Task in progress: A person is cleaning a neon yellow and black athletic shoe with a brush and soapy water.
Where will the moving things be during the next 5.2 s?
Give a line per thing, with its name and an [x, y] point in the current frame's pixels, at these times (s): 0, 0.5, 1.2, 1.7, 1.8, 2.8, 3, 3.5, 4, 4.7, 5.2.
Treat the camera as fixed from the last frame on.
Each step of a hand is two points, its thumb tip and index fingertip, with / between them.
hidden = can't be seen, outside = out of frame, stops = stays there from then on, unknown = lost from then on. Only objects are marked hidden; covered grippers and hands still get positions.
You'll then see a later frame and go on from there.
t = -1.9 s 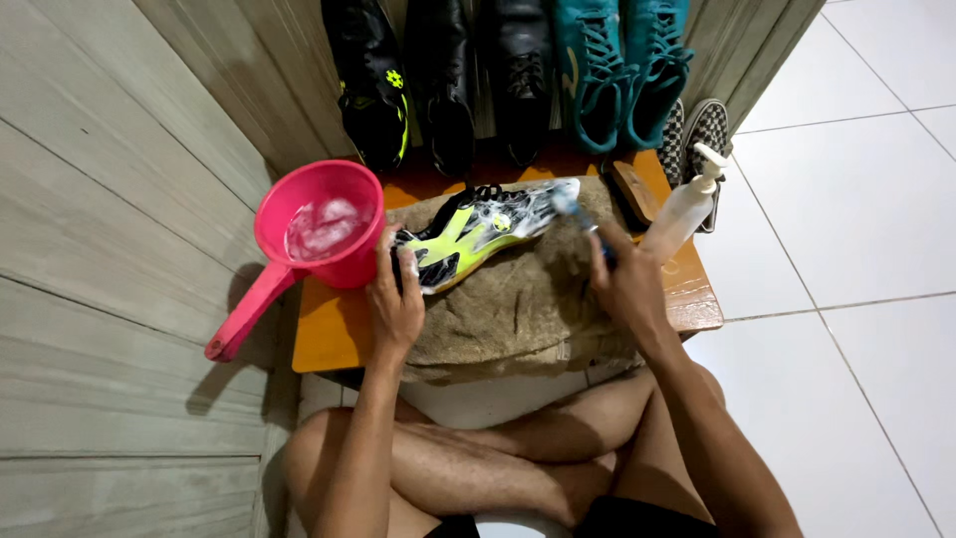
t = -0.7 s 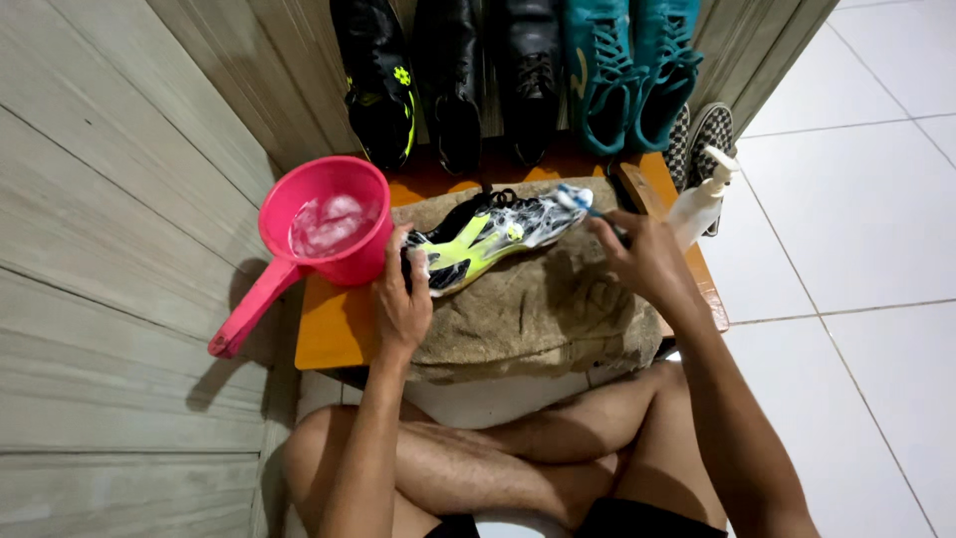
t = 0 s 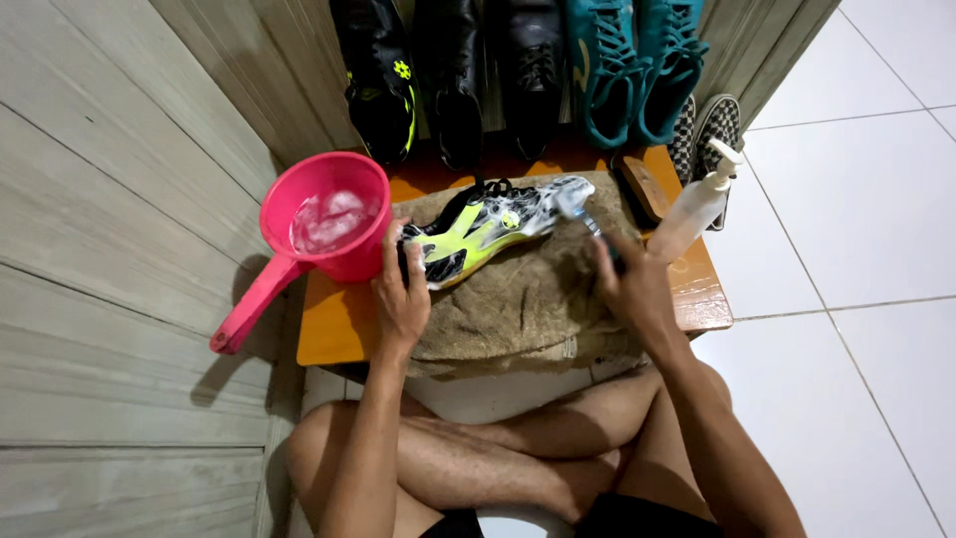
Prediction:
blue toothbrush: [593, 230] [576, 242] [588, 237] [583, 237] [550, 246] [506, 243] [487, 243] [445, 241] [481, 260] [494, 271] [498, 255]
right hand: [582, 251]/[582, 250] [569, 261]/[571, 261] [590, 247]/[589, 244] [574, 252]/[575, 258] [557, 257]/[557, 263] [498, 261]/[500, 253] [483, 278]/[481, 267] [450, 269]/[456, 265] [485, 292]/[488, 286] [505, 293]/[503, 284] [511, 274]/[509, 265]

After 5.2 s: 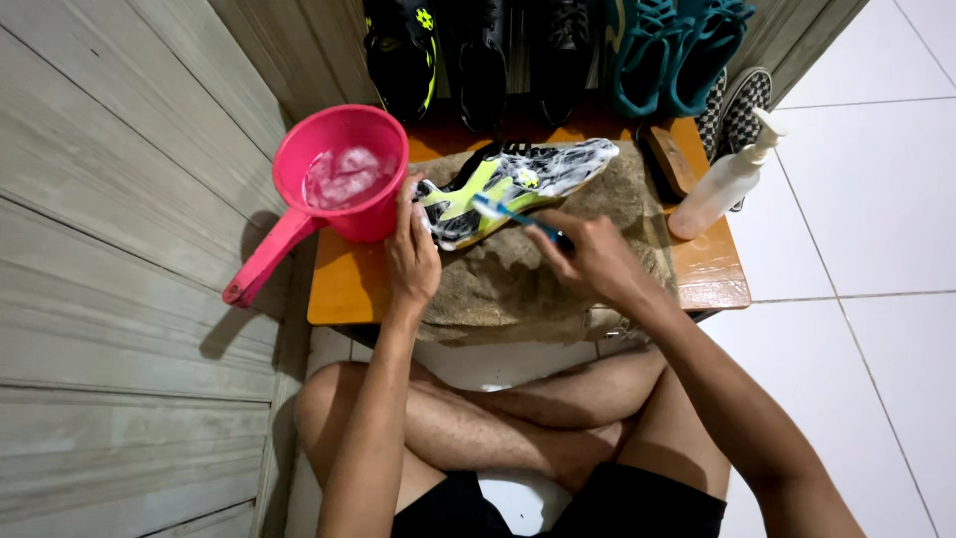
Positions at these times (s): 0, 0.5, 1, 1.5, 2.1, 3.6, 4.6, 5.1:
blue toothbrush: [520, 220] [539, 206] [567, 196] [586, 191] [618, 189] [609, 198] [605, 194] [591, 196]
right hand: [532, 240]/[529, 230] [538, 224]/[538, 213] [568, 215]/[570, 209] [582, 210]/[584, 207] [613, 208]/[613, 209] [616, 213]/[609, 214] [595, 218]/[591, 215] [589, 221]/[591, 218]

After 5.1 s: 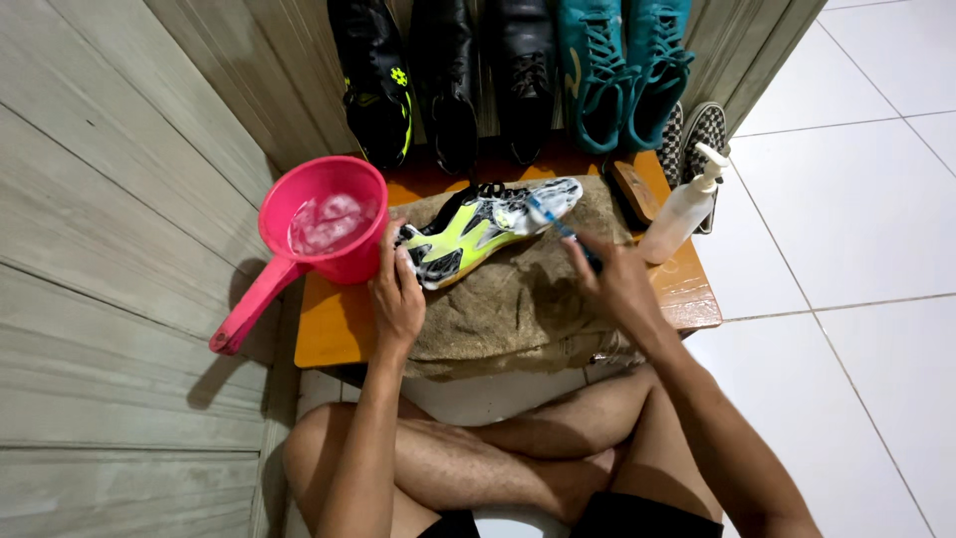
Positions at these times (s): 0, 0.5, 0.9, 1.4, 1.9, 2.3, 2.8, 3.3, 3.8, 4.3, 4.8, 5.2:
neon yellow and black soapy shoe: [487, 227] [489, 227] [488, 228] [490, 226] [490, 225] [490, 224] [488, 224] [492, 225] [505, 234] [505, 242] stops
blue toothbrush: [560, 227] [589, 215] [583, 219] [542, 230] [512, 235] [512, 234] [530, 237] [548, 246] [487, 294] [447, 297] [449, 243] [350, 197]
left hand: [398, 251]/[403, 221] [401, 251]/[406, 222] [400, 251]/[406, 222] [400, 252]/[405, 221] [399, 251]/[405, 220] [399, 248]/[405, 217] [399, 246]/[402, 218] [404, 251]/[408, 220] [414, 273]/[397, 230] [435, 334]/[414, 297] [420, 299]/[418, 313] [406, 276]/[396, 272]
right hand: [560, 250]/[563, 247] [595, 227]/[590, 225] [578, 234]/[575, 232] [545, 254]/[545, 258] [514, 251]/[515, 249] [516, 252]/[517, 244] [525, 264]/[525, 260] [543, 269]/[543, 274] [509, 313]/[502, 299] [480, 315]/[460, 294] [467, 277]/[473, 256] [362, 202]/[363, 193]

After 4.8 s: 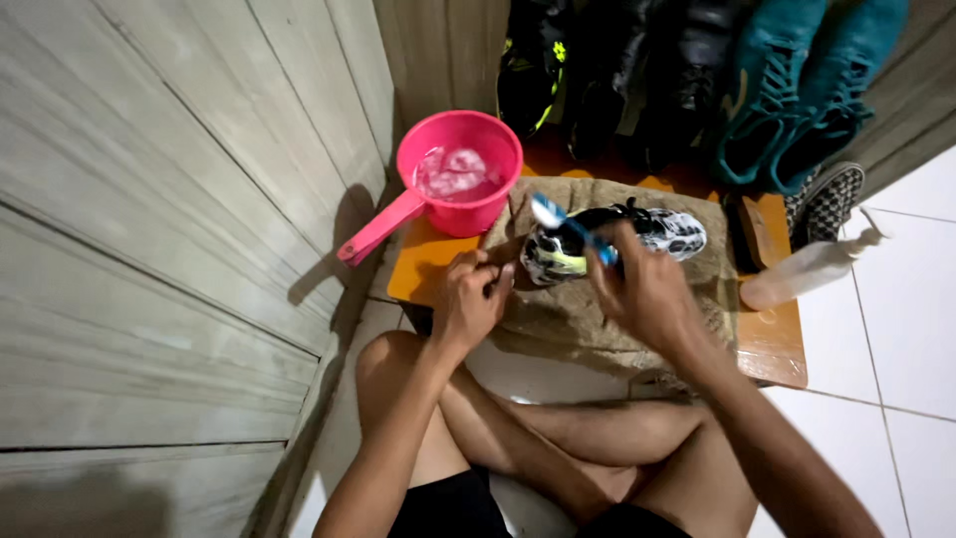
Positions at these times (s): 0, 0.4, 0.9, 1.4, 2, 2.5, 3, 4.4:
neon yellow and black soapy shoe: [612, 242] [612, 242] [612, 242] [612, 242] [613, 227] [614, 226] [613, 227] [609, 214]
blue toothbrush: [574, 229] [481, 156] [478, 154] [559, 181] [562, 245] [563, 246] [566, 260] [598, 254]
left hand: [518, 271]/[507, 283] [511, 245]/[502, 239] [513, 249]/[504, 243] [521, 253]/[533, 223] [518, 223]/[539, 196] [515, 223]/[537, 194] [514, 224]/[539, 195] [538, 209]/[530, 185]
right hand: [581, 266]/[592, 248] [492, 164]/[492, 155] [485, 160]/[492, 155] [575, 216]/[568, 201] [589, 268]/[578, 250] [593, 266]/[576, 239] [598, 284]/[581, 261] [617, 282]/[615, 258]

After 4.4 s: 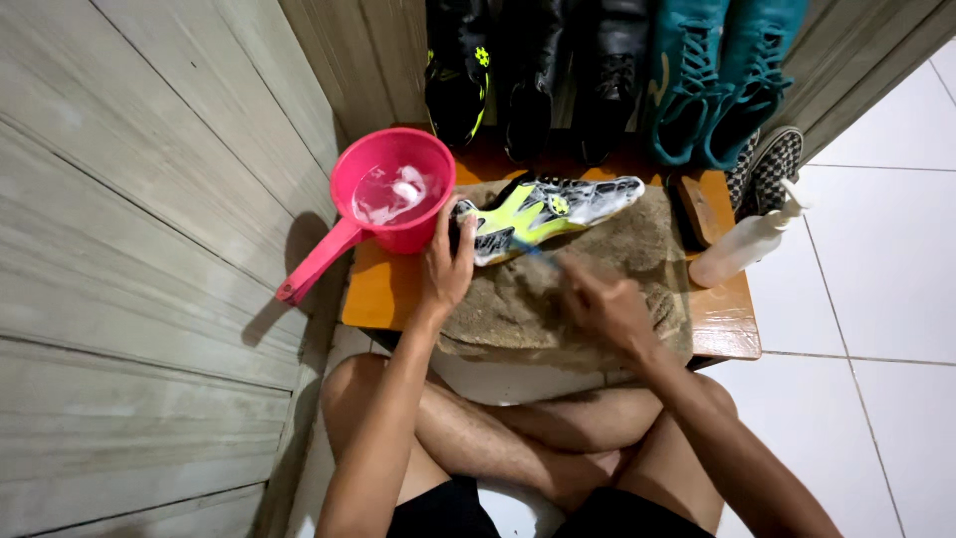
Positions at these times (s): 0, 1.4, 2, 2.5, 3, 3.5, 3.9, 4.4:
neon yellow and black soapy shoe: [548, 214] [543, 207] [547, 215] [566, 238] [566, 243] [552, 240] [550, 239] [545, 236]
blue toothbrush: [539, 257] [534, 255] [579, 237] [622, 245] [664, 239] [648, 240] [626, 238] [641, 250]
left hand: [474, 220]/[464, 196] [472, 222]/[468, 206] [479, 231]/[475, 206] [508, 263]/[501, 244] [506, 284]/[504, 260] [492, 268]/[489, 240] [495, 265]/[482, 233] [487, 249]/[478, 224]
right hand: [562, 281]/[556, 259] [550, 278]/[543, 260] [581, 258]/[576, 249] [624, 267]/[619, 256] [655, 252]/[653, 252] [637, 253]/[629, 256] [634, 252]/[630, 256] [650, 266]/[641, 264]

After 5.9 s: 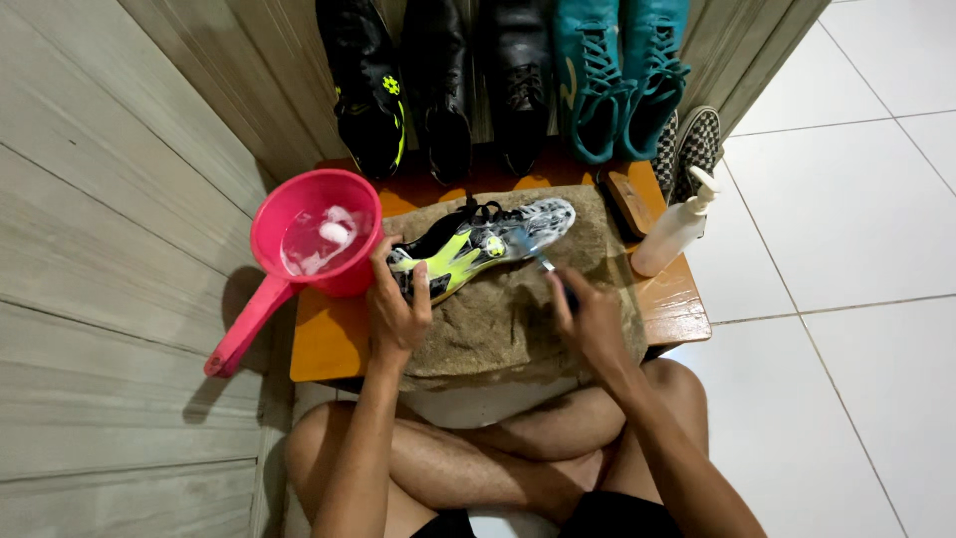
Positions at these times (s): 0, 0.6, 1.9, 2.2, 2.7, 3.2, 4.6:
blue toothbrush: [545, 265] [545, 245] [527, 255] [552, 250] [578, 245] [566, 260] [572, 219]
left hand: [421, 263]/[399, 234] [422, 265]/[403, 236] [419, 265]/[403, 237] [421, 266]/[405, 238] [421, 268]/[405, 238] [422, 268]/[404, 237] [431, 278]/[413, 249]
right hand: [542, 282]/[540, 273] [534, 276]/[538, 274] [522, 286]/[520, 278] [557, 279]/[554, 275] [566, 271]/[567, 270] [559, 283]/[558, 279] [572, 230]/[572, 235]

